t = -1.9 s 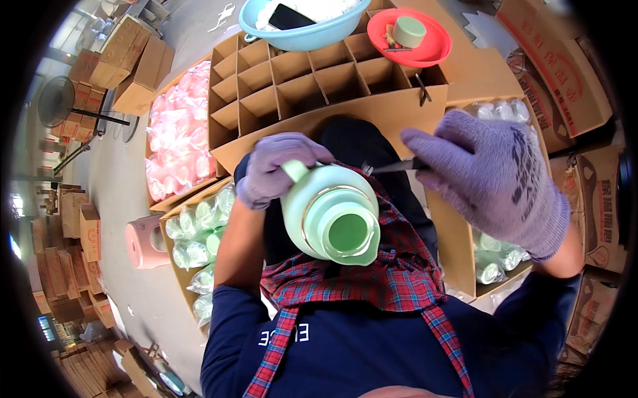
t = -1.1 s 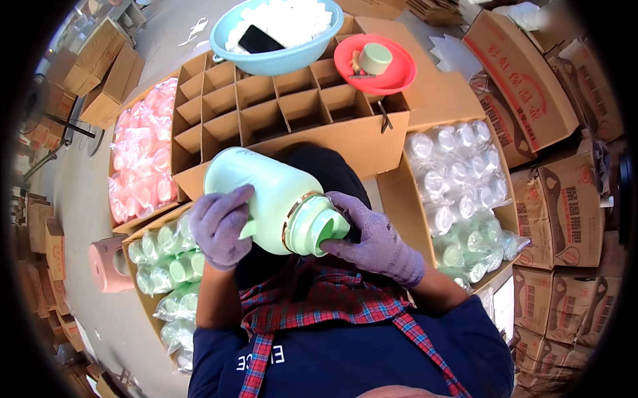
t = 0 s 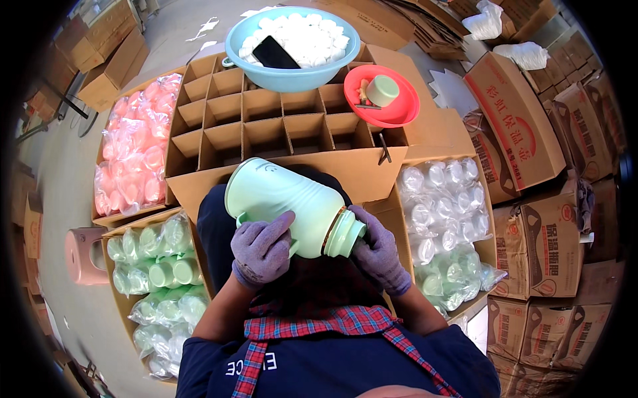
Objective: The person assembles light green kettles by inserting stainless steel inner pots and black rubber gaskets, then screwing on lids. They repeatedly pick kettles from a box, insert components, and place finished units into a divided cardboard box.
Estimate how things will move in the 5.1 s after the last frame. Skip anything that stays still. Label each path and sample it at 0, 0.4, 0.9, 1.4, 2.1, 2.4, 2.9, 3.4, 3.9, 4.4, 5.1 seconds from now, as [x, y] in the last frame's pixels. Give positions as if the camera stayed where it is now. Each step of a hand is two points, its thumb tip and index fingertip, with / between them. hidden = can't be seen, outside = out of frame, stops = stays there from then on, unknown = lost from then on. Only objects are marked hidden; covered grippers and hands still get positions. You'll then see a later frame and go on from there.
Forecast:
light green kettle body: [289, 207] [291, 206] [294, 209] [283, 233] [294, 234] [290, 251] [289, 240] [289, 241] [280, 238] stops
thin dark metal blade tool: hidden hidden [412, 184] [391, 112] [372, 103] [399, 120] stops
green kettle base with black screw plug: hidden hidden hidden hidden [294, 187] [289, 207] [285, 191] [280, 168] [279, 160] [267, 152] [237, 128]
left hand: [284, 238]/[284, 241] [286, 238]/[284, 245] [284, 250]/[281, 255] [243, 260]/[247, 259] [285, 215]/[269, 180] [266, 185]/[277, 191] [236, 227]/[249, 183] [258, 207]/[269, 162] [288, 148]/[276, 126] [274, 152]/[266, 120] [249, 141]/[235, 113]
right hand: [353, 240]/[352, 209] [357, 241]/[354, 208] [403, 189]/[409, 170] [398, 122]/[397, 108] [368, 114]/[369, 103] [294, 226]/[294, 197] [347, 177]/[355, 154] [318, 185]/[310, 156] [285, 108]/[277, 106] [273, 114]/[270, 100] [248, 139]/[255, 117]

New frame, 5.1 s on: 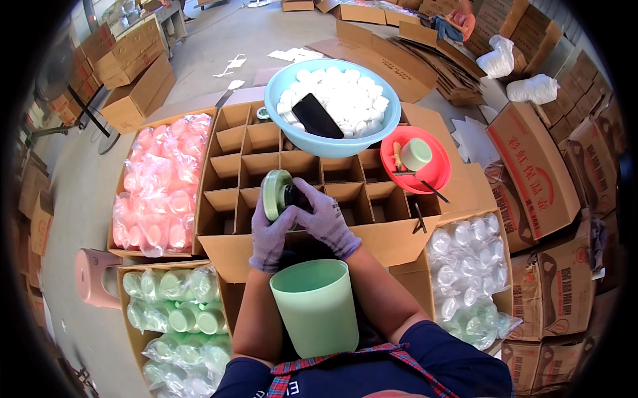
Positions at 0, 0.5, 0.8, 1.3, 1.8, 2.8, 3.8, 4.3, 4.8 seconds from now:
green kettle base with black screw plug: [278, 196] [276, 196] [278, 195] [278, 196] [276, 196] [280, 209] [299, 234] [277, 216] [274, 215]
blue basin of white stoppers: [332, 105] [332, 105] [332, 105] [332, 105] [332, 105] [333, 104] [221, 145] stops
left hand: [292, 213]/[276, 179] [287, 210]/[270, 180] [288, 209]/[273, 178] [287, 207]/[270, 178] [290, 208]/[272, 180] [264, 202]/[256, 190] [279, 214]/[278, 203] [255, 218]/[254, 201] [255, 218]/[245, 202]
right hand: [289, 209]/[295, 185] [287, 209]/[294, 182] [291, 205]/[295, 179] [291, 203]/[297, 172] [288, 212]/[293, 180] [323, 163]/[339, 133] [256, 192]/[260, 173] [301, 132]/[301, 122] [290, 122]/[295, 116]

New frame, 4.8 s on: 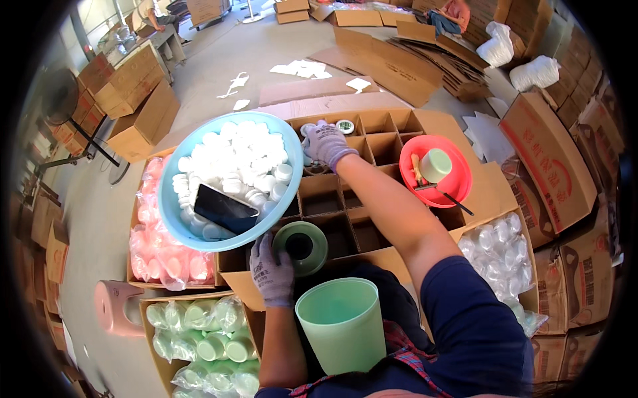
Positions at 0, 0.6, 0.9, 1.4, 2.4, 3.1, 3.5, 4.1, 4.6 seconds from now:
light green kettle body: [341, 325] [341, 325] [341, 325] [372, 345] [436, 329] [368, 344] [363, 350] stops
green kettle base with black screw plug: [299, 248] [315, 281] [315, 281] [315, 281] [315, 281] [315, 281] [295, 257] [347, 294] [365, 343]
shiny silver inner pot: [315, 157] [343, 209] [343, 243] [378, 319] [434, 351] [366, 343] [368, 360] stops
left hand: [279, 249]/[267, 233] [291, 202]/[335, 179] [310, 229]/[320, 196] [370, 372]/[335, 323] [444, 392]/[444, 344] [320, 340]/[314, 327] [291, 246]/[284, 238] [341, 317]/[337, 270] [343, 356]/[359, 333]
right hand: [305, 144]/[310, 137] [354, 252]/[358, 222] [362, 247]/[388, 171] [378, 329]/[355, 311] [423, 302]/[418, 284] [391, 335]/[389, 327] [349, 279]/[336, 256] [367, 268]/[359, 264] [401, 330]/[379, 317]

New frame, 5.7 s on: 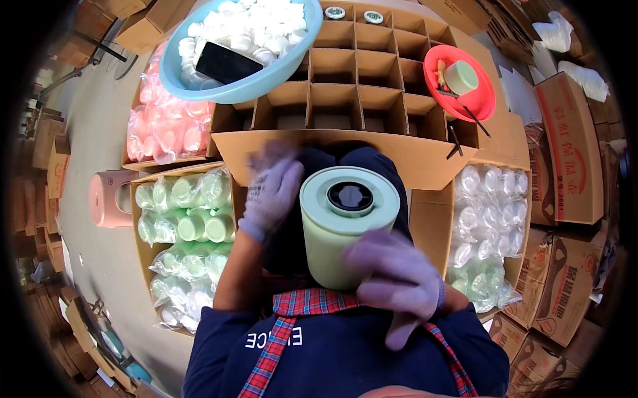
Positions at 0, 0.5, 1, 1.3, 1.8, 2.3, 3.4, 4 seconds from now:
light green kettle body: [344, 237] [331, 231] [351, 262] [368, 272] [364, 282] [373, 264] [368, 278] [366, 276]
green kettle base with black screw plug: [350, 199] [343, 194] [370, 279] [396, 276] [391, 297] [395, 268] [404, 288] [403, 282]
black pronged wrench: [455, 142] [455, 142] [455, 142] [455, 142] [455, 142] [455, 142] [408, 313] [402, 302]
left hand: [303, 179]/[318, 158] [296, 176]/[305, 153] [348, 211]/[364, 196] [345, 254]/[339, 245] [327, 298]/[336, 257] [345, 293]/[333, 260] [347, 260]/[358, 248] [349, 271]/[347, 250]
right hand: [375, 310]/[369, 223] [353, 294]/[360, 213] [377, 331]/[351, 307] [387, 291]/[381, 234] [412, 308]/[385, 296] [402, 270]/[394, 253] [420, 300]/[414, 291] [416, 292]/[412, 280]

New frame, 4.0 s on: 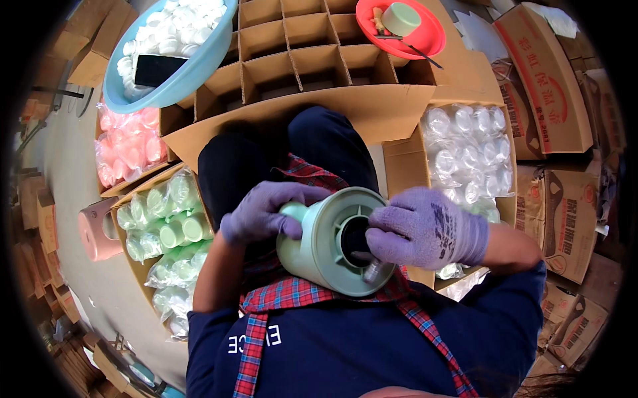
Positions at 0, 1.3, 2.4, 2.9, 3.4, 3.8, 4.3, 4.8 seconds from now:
light green kettle body: [327, 242] [290, 168] [291, 170] [296, 165] [295, 171] [313, 203] [309, 195] [300, 213]
black pronged wrench: [369, 264] [408, 85] stops
white kettle stopper: hidden hidden [279, 125] [302, 130] hidden hidden hidden hidden
light green cup lid: [401, 20] [401, 20] [401, 20] [407, 14] [300, 128] [344, 128] [278, 148] [281, 145]
left hand: [299, 240]/[301, 219] [257, 207]/[254, 201] [259, 198]/[263, 184] [263, 187]/[261, 194] [281, 197]/[273, 194] [338, 235]/[321, 219] [362, 239]/[341, 200] [247, 213]/[229, 207]
right hand: [385, 249]/[374, 237] [352, 80]/[351, 63] [295, 155]/[263, 111] [400, 25]/outside [323, 164]/[300, 86] [398, 107]/[380, 100] [285, 125]/[273, 103] [323, 88]/[321, 75]

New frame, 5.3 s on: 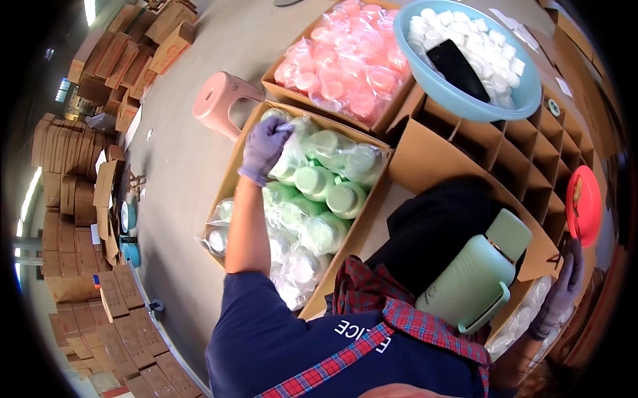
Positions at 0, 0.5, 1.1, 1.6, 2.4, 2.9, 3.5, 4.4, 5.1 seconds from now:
light green kettle body: [467, 286] [467, 286] [467, 286] [467, 286] [467, 289] [403, 273] [231, 194] [257, 180] [239, 190]
light green cup lid: [507, 235] [507, 235] [507, 235] [507, 235] [510, 245] [383, 235] [226, 184] [255, 172] [237, 185]
clear plastic bag: [287, 149] [551, 164] [546, 181] [540, 212] [493, 283] [393, 274] [227, 192] [256, 177] [239, 189]
left hand: [292, 133]/[292, 133] [506, 220]/[525, 126] [506, 190]/[505, 176] [469, 218]/[468, 214] [418, 315]/[427, 299] [377, 292]/[389, 273] [240, 204]/[236, 203] [261, 197]/[255, 194] [330, 207]/[322, 176]
right hand: [566, 255]/[572, 237] [592, 130]/[582, 137] [560, 211]/[563, 198] [529, 264]/[526, 254] [439, 348]/[443, 338] [446, 331]/[452, 326] [407, 274]/[404, 263] [411, 269]/[407, 258] [429, 290]/[429, 275]

